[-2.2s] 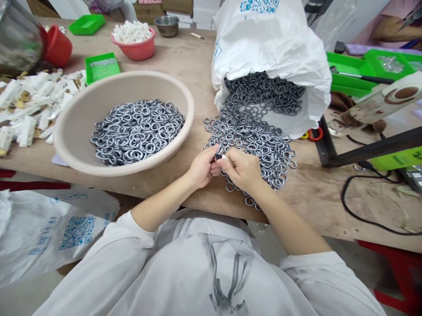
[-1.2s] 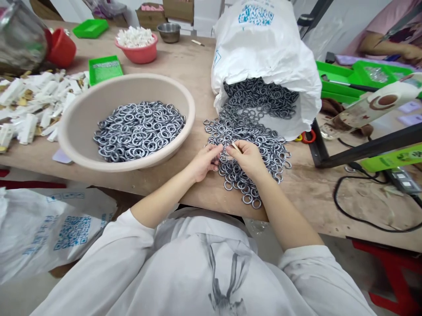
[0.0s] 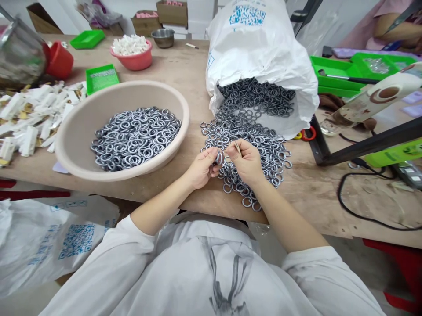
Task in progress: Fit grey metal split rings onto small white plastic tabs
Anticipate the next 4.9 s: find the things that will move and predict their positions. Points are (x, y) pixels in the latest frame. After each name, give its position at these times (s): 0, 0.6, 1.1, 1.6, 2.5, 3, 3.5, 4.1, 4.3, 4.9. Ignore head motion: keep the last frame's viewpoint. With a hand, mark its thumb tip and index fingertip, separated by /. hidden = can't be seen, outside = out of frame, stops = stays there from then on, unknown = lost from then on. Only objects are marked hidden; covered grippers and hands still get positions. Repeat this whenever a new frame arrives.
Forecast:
small white flat trimming tool: (238, 149) (235, 151) (233, 152) (230, 154) (225, 155) (223, 155) (231, 149) (240, 144) (256, 139) (282, 182)
small bunch of grey rings: (218, 158) (218, 161) (211, 158) (212, 162) (212, 167) (202, 157) (215, 158) (209, 154) (210, 158) (199, 225)
left hand: (222, 148)/(219, 158) (222, 149)/(219, 159) (212, 143)/(214, 151) (222, 150)/(218, 158) (223, 159)/(218, 165) (203, 151)/(208, 145) (223, 150)/(219, 158) (224, 149)/(221, 159) (224, 152)/(221, 161) (214, 235)/(209, 239)
right hand: (227, 150)/(229, 157) (230, 146)/(237, 159) (217, 153)/(221, 155) (219, 154)/(222, 156) (228, 147)/(232, 157) (220, 155)/(223, 158) (220, 148)/(221, 148) (230, 142)/(228, 142) (246, 136)/(242, 134) (271, 177)/(265, 172)

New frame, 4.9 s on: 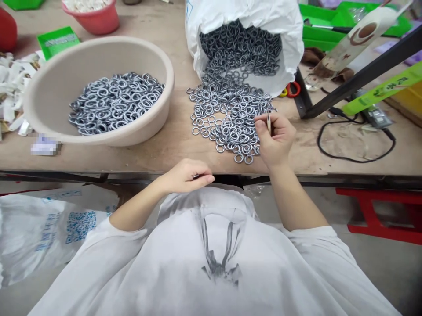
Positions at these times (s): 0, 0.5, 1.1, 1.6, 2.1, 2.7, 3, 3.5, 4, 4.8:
small white flat trimming tool: (269, 125) (260, 130) (265, 138) (247, 123) (226, 109) (215, 109) (213, 111) (214, 111) (217, 120) (221, 117)
small bunch of grey rings: (197, 176) (203, 182) (215, 144) (219, 136) (210, 120) (202, 117) (202, 119) (202, 121) (194, 114) (197, 117)
left hand: (212, 182)/(208, 187) (215, 187)/(212, 191) (222, 148)/(219, 149) (237, 119)/(230, 132) (222, 108)/(215, 119) (207, 93)/(206, 113) (210, 96)/(207, 115) (212, 99)/(207, 117) (200, 95)/(203, 94) (206, 96)/(198, 109)
right hand: (259, 121)/(254, 120) (247, 130)/(247, 134) (253, 137)/(251, 139) (234, 124)/(233, 128) (216, 111)/(212, 111) (210, 107)/(213, 116) (208, 112)/(214, 122) (211, 109)/(217, 122) (212, 124)/(215, 122) (219, 120)/(220, 118)

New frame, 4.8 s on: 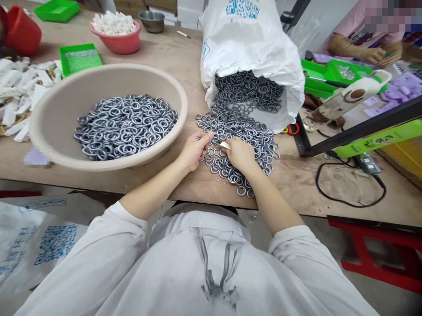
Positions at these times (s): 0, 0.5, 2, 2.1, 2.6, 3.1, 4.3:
small white flat trimming tool: (226, 146) (227, 149) (229, 145) (227, 147) (229, 144) (233, 140) (213, 121)
small bunch of grey rings: (205, 147) (204, 148) (216, 149) (214, 151) (215, 152) (213, 151) (199, 143)
left hand: (216, 131)/(207, 140) (214, 133)/(207, 140) (226, 141)/(216, 152) (226, 141)/(215, 152) (227, 141)/(218, 151) (222, 136)/(216, 150) (205, 134)/(207, 132)
right hand: (224, 148)/(225, 146) (220, 153)/(220, 147) (215, 150)/(221, 142) (214, 151)/(219, 143) (218, 146)/(221, 144) (222, 139)/(222, 144) (214, 123)/(209, 122)

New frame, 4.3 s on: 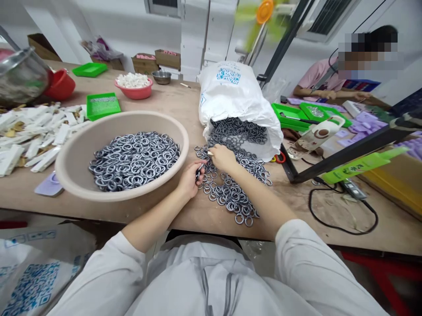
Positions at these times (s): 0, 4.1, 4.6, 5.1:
small white flat trimming tool: (210, 153) (290, 195) (287, 192) (285, 189)
left hand: (204, 165)/(205, 163) (234, 148)/(230, 141) (229, 153)/(240, 135) (233, 191)/(238, 181)
right hand: (211, 155)/(207, 154) (239, 144)/(240, 142) (260, 153)/(254, 150) (287, 192)/(284, 185)

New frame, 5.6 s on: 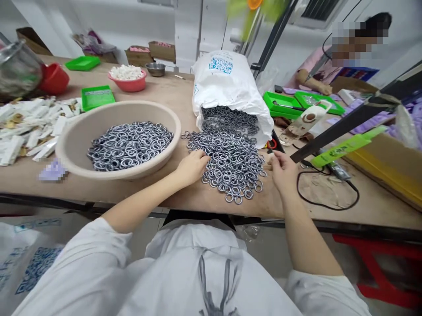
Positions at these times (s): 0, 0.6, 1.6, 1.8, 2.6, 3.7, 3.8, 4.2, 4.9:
small white flat trimming tool: (272, 154) (230, 143) (220, 155) (218, 156) (215, 160) (218, 151) (218, 152) (220, 154) (213, 158)
small bunch of grey rings: hidden (219, 144) (212, 154) (212, 154) (209, 157) (207, 156) (209, 155) (208, 154) (205, 157)
left hand: (205, 163)/(209, 160) (219, 147)/(217, 148) (214, 156)/(214, 158) (215, 154)/(214, 159) (212, 152)/(207, 159) (211, 151)/(210, 156) (211, 151)/(210, 157) (211, 149)/(208, 158) (208, 148)/(205, 157)
right hand: (271, 157)/(269, 153) (224, 141)/(227, 149) (211, 153)/(207, 154) (209, 156)/(208, 153) (210, 158)/(217, 167) (211, 153)/(210, 152) (209, 153)/(209, 152) (210, 153)/(207, 149) (207, 157)/(210, 165)

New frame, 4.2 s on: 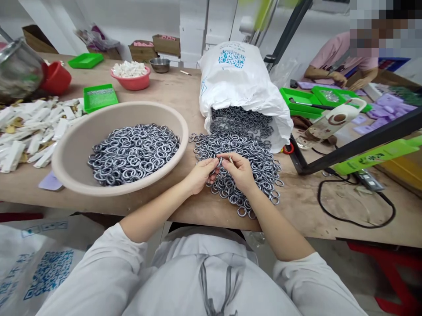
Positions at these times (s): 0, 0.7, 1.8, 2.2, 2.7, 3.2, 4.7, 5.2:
small white flat trimming tool: (231, 162) (223, 166) (236, 152) (231, 160) (230, 157) (222, 167) (227, 164) (225, 167)
small bunch of grey rings: (218, 163) (215, 167) (207, 170) (217, 165) (214, 165) (214, 166) (217, 161) (214, 167)
right hand: (221, 162)/(217, 157) (218, 168)/(220, 175) (234, 154)/(234, 153) (222, 161)/(227, 165) (223, 157)/(224, 164) (215, 166)/(224, 174) (216, 166)/(218, 161) (220, 166)/(224, 175)

